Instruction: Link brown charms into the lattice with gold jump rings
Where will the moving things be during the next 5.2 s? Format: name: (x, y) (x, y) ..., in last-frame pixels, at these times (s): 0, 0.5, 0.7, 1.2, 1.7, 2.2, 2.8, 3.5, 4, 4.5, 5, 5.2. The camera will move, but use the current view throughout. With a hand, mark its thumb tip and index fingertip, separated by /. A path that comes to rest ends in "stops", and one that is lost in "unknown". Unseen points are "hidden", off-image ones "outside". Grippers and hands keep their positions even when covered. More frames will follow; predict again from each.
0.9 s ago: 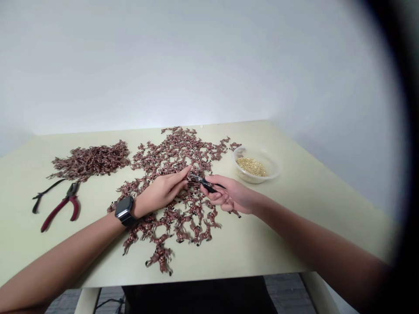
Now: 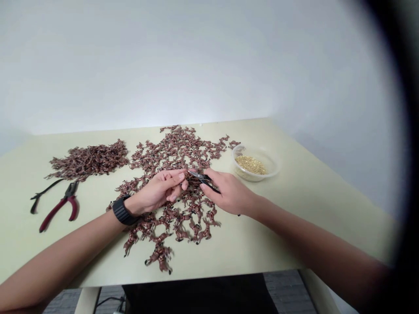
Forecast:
left hand: (186, 176)/(191, 182) (182, 180)/(189, 166) (187, 176)/(190, 185) (188, 178)/(192, 188) (184, 177)/(190, 177) (187, 177)/(189, 189) (173, 182)/(194, 170) (188, 176)/(191, 185) (189, 178)/(197, 171) (172, 180)/(193, 171) (186, 175)/(193, 164) (187, 176)/(194, 166)
right hand: (202, 186)/(207, 187) (204, 174)/(208, 188) (204, 182)/(212, 184) (202, 186)/(208, 189) (204, 178)/(209, 187) (203, 186)/(208, 186) (202, 178)/(207, 195) (203, 186)/(206, 183) (201, 186)/(208, 192) (203, 178)/(206, 195) (202, 184)/(207, 186) (201, 185)/(207, 188)

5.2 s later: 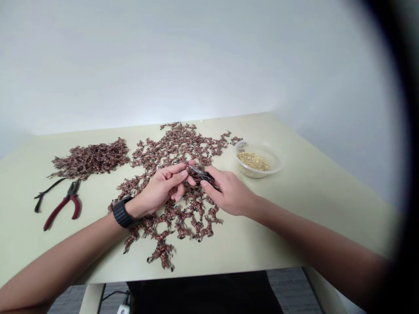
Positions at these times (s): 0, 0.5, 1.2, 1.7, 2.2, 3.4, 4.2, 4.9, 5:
black-handled pliers: (206, 175) (204, 176) (201, 177) (205, 172) (207, 176) (208, 184) (209, 173) (207, 179) (207, 179)
brown horse charm: (189, 171) (188, 171) (189, 172) (186, 166) (189, 171) (195, 176) (182, 168) (183, 179) (183, 179)
left hand: (188, 173)/(195, 163) (188, 175)/(194, 161) (186, 179)/(192, 159) (184, 172)/(189, 154) (190, 176)/(197, 165) (176, 183)/(193, 175) (182, 168)/(184, 169) (185, 179)/(187, 182) (185, 179)/(187, 183)
right hand: (203, 182)/(208, 186) (203, 182)/(210, 188) (204, 178)/(211, 190) (206, 177)/(212, 185) (205, 183)/(209, 185) (206, 180)/(212, 195) (206, 179)/(212, 183) (206, 188)/(206, 177) (207, 189)/(205, 176)

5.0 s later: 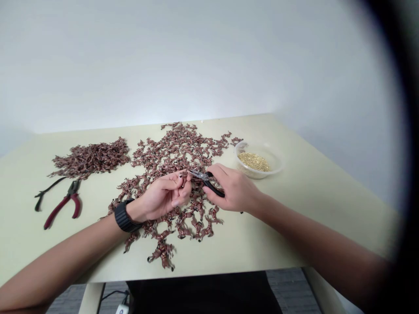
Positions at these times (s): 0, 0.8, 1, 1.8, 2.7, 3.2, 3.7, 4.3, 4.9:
black-handled pliers: (208, 179) (207, 179) (207, 179) (206, 179) (201, 175) (206, 177) (206, 178) (205, 190) (206, 178)
brown horse charm: (183, 179) (184, 179) (183, 179) (187, 176) (184, 166) (188, 174) stops
left hand: (185, 179)/(188, 183) (186, 183)/(190, 184) (185, 182)/(190, 184) (187, 173)/(191, 178) (184, 175)/(183, 160) (186, 173)/(192, 173) (186, 173)/(192, 173) (177, 180)/(191, 176) (187, 174)/(191, 170)
right hand: (207, 189)/(206, 177) (207, 188)/(206, 178) (207, 189)/(206, 178) (205, 189)/(207, 180) (203, 179)/(206, 190) (206, 187)/(207, 180) (205, 187)/(207, 181) (202, 184)/(207, 200) (205, 187)/(207, 182)

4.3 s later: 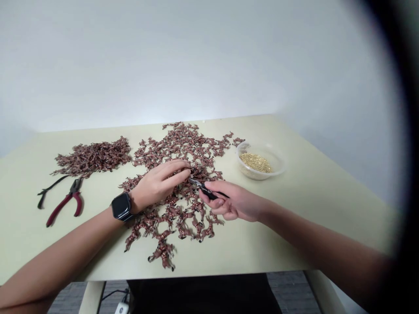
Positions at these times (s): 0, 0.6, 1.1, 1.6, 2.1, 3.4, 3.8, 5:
black-handled pliers: (206, 190) (207, 178) (203, 180) (206, 180) (206, 178) (206, 177) (206, 179) (210, 173)
brown horse charm: (191, 173) (190, 174) (187, 172) (187, 169) (191, 175) (190, 172) (191, 175) (156, 150)
left hand: (179, 179)/(192, 176) (188, 174)/(192, 170) (190, 178)/(191, 168) (185, 176)/(187, 164) (190, 175)/(192, 170) (189, 174)/(191, 167) (190, 175)/(192, 168) (162, 152)/(165, 147)
right hand: (203, 184)/(208, 200) (206, 187)/(209, 181) (203, 187)/(211, 192) (204, 177)/(208, 190) (204, 186)/(210, 185) (204, 184)/(211, 186) (203, 186)/(211, 188) (206, 178)/(210, 183)

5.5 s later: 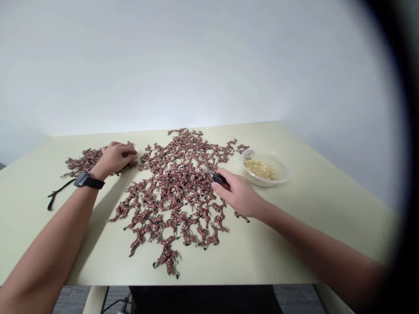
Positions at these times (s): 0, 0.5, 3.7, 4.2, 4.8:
black-handled pliers: (217, 177) (217, 180) (219, 187) stops

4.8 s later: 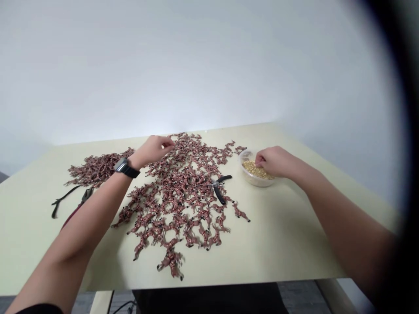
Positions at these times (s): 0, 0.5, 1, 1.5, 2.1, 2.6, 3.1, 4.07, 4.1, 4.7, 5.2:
brown horse charm: hidden (179, 157) (182, 166) (201, 182) (202, 185) (202, 186) (202, 186) (203, 187) stops
left hand: (174, 148)/(175, 149) (182, 161)/(179, 160) (181, 163)/(186, 168) (202, 185)/(202, 187) (204, 190)/(205, 194) (204, 190)/(205, 193) (204, 191)/(205, 194) (202, 192)/(202, 200) (202, 192)/(201, 200) (205, 195)/(205, 191) (203, 192)/(203, 191)
right hand: (265, 165)/(262, 168) (261, 167)/(260, 169) (239, 154)/(238, 158) (211, 183)/(212, 188) (210, 184)/(208, 187) (210, 184)/(208, 186) (211, 185)/(208, 188) (205, 191)/(202, 184) (206, 191)/(202, 183) (207, 188)/(207, 185) (251, 161)/(253, 164)

